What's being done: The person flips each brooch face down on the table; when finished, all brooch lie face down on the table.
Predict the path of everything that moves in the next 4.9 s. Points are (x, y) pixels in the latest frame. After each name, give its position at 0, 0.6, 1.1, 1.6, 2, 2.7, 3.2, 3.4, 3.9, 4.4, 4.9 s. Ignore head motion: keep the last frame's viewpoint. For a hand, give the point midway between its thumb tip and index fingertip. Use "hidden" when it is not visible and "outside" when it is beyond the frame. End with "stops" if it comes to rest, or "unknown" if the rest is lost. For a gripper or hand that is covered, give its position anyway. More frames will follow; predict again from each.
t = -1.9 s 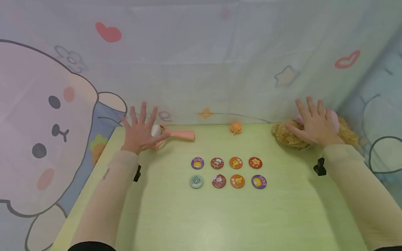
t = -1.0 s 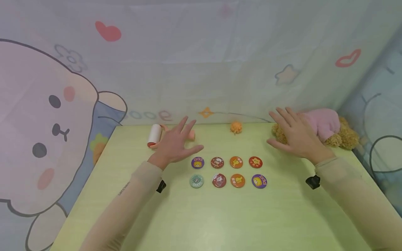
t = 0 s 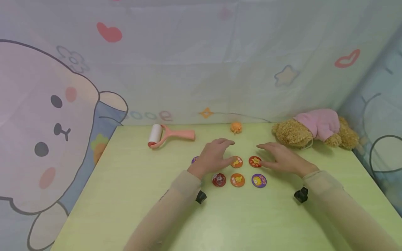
left hand: (232, 149) (241, 158) (246, 162) (246, 158) (247, 160) (247, 161) (248, 160) (249, 159) (249, 159) (248, 157) (248, 156)

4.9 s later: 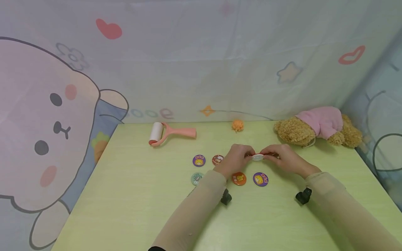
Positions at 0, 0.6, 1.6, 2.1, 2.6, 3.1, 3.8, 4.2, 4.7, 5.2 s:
left hand: (250, 155) (250, 152) (251, 154) (251, 156) (251, 157) (251, 156) (250, 157) (250, 157) (240, 145) (232, 147)

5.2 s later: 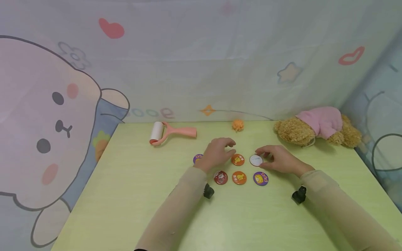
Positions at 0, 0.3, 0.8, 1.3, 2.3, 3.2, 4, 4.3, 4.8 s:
left hand: (232, 146) (229, 148) (226, 154) (229, 156) (231, 157) stops
right hand: (252, 157) (251, 156) (243, 156) (237, 157) stops

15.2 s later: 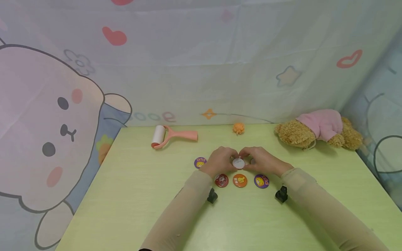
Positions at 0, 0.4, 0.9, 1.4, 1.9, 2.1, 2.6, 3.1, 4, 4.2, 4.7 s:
left hand: (234, 162) (234, 162) (234, 162) (233, 161) (229, 155) (225, 153) (216, 153) (212, 157) (214, 161) stops
right hand: (236, 159) (237, 159) (237, 159) (237, 159) (235, 157) (233, 156) (226, 156) (223, 158) (220, 162) stops

